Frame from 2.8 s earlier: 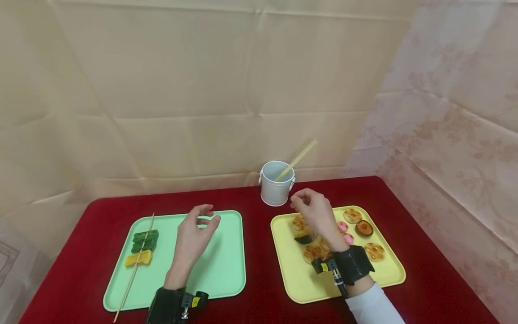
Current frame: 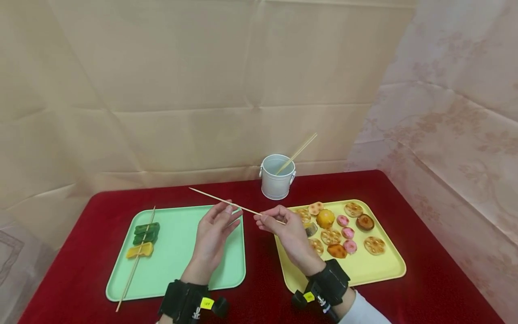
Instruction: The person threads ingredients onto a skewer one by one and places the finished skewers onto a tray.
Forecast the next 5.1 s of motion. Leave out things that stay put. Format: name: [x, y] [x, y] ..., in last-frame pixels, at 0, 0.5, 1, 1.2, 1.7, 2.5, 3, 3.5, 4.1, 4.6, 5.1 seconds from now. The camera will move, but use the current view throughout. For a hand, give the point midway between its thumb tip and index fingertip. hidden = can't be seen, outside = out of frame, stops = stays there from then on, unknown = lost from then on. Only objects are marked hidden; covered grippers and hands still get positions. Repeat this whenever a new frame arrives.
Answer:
bamboo skewer: [238, 206] [233, 211] [218, 205] [216, 203] [224, 202] [232, 210] [236, 218] [238, 224] [235, 231] [240, 238] [240, 238]
lotus root slice: [303, 215] [303, 215] [303, 215] [303, 215] [303, 215] [298, 213] [293, 205] [283, 202] [286, 194] [286, 191] [282, 193]
left hand: [232, 205] [239, 211] [228, 209] [225, 207] [231, 208] [237, 212] [238, 224] [240, 232] [236, 236] [242, 244] [242, 243]
right hand: [262, 216] [257, 220] [278, 207] [292, 205] [296, 214] [296, 210] [290, 205] [282, 197] [288, 188] [289, 184] [285, 187]

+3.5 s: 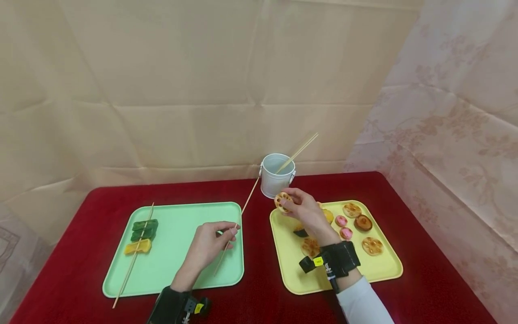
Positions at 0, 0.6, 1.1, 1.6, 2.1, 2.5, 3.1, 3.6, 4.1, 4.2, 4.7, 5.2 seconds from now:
bamboo skewer: [237, 222] [234, 229] [239, 237] [239, 236] [240, 238] [241, 237] [243, 237] [242, 236] [242, 232] stops
lotus root slice: [283, 202] [286, 193] [287, 191] [283, 193] [272, 202] [274, 200] [270, 201] [269, 202] [253, 216] [252, 217] [257, 213] [254, 216]
left hand: [239, 230] [235, 235] [241, 243] [241, 242] [244, 243] [246, 239] [248, 238] [248, 236] [248, 234] [248, 234] [253, 230] [250, 229]
right hand: [282, 196] [288, 187] [289, 184] [285, 187] [275, 193] [277, 193] [274, 195] [274, 196] [258, 210] [256, 211] [260, 208] [264, 206]

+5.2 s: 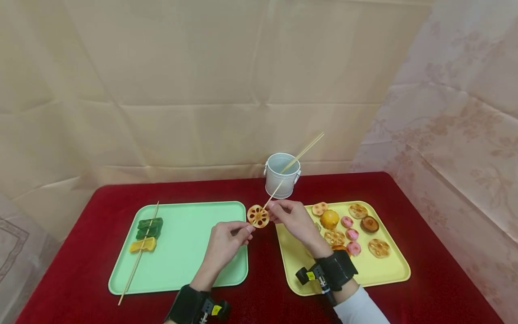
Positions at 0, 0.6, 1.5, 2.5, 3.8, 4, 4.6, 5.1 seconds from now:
bamboo skewer: [248, 229] [248, 227] [240, 230] [240, 230] [238, 229] [238, 229] [239, 234] [242, 237]
lotus root slice: [258, 216] [257, 215] [246, 219] [245, 220] [244, 220] [243, 221] [245, 226] [250, 230]
pumpkin wedge with dark green rind: [316, 228] [316, 228] [316, 228] [308, 232] [280, 198] [282, 197] [286, 190] [286, 190]
left hand: [255, 229] [253, 228] [244, 231] [243, 234] [241, 233] [241, 234] [241, 238] [244, 242]
right hand: [268, 206] [281, 201] [301, 221] [305, 229] [281, 194] [282, 194] [291, 186] [292, 186]

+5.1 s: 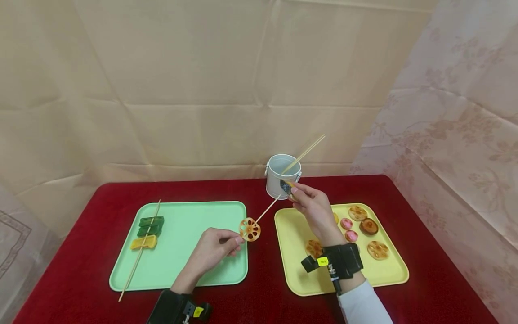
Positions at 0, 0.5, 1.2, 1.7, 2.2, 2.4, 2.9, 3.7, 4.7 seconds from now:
pumpkin wedge with dark green rind: [287, 188] [284, 190] [276, 195] [269, 203] [261, 213] [261, 214] [262, 212] [261, 209] [258, 207]
right hand: [293, 187] [290, 188] [282, 193] [275, 203] [267, 214] [266, 215] [266, 215] [267, 209] [286, 202]

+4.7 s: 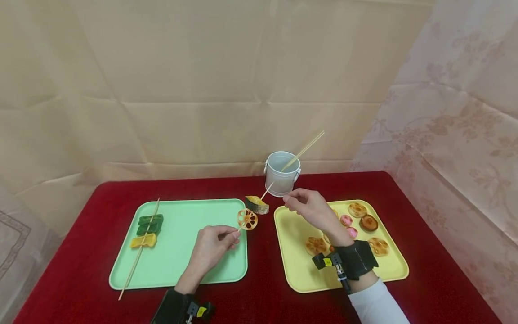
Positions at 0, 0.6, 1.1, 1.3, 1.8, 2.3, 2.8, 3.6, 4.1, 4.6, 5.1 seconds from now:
lotus root slice: [316, 246] [316, 246] [316, 246] [313, 244] [311, 239] [298, 212] [288, 197] [290, 191] [289, 189] [282, 192] [273, 199]
right hand: [286, 200] [301, 227] [308, 243] [308, 246] [309, 240] [293, 209] [285, 190] [294, 185] [294, 184] [287, 187] [280, 195]

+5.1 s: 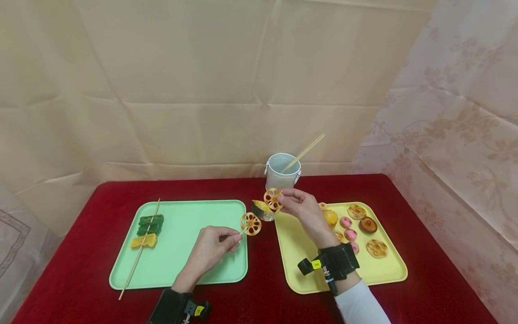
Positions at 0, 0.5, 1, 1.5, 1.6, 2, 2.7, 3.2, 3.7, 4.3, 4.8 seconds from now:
bamboo skewer: [241, 234] [240, 234] [239, 233] [238, 232] [234, 231] [214, 233] [166, 246] [162, 250] [167, 245] stops
lotus root slice: [251, 224] [249, 226] [248, 224] [246, 224] [242, 223] [221, 224] [172, 236] stops
pumpkin wedge with dark green rind: [263, 211] [260, 212] [260, 212] [258, 211] [255, 210] [233, 209] [179, 219] [172, 224] stops
lotus root slice: [274, 199] [271, 200] [271, 201] [269, 199] [266, 198] [242, 195] [186, 205] [178, 210] stops
left hand: [243, 238] [242, 238] [239, 236] [239, 234] [235, 233] [216, 236] [170, 248] [166, 254] [182, 228] [231, 202] [231, 205]
right hand: [280, 196] [277, 200] [275, 200] [280, 195] [282, 193] [281, 194] [278, 198] [275, 199] [275, 200] [278, 198] [299, 181]

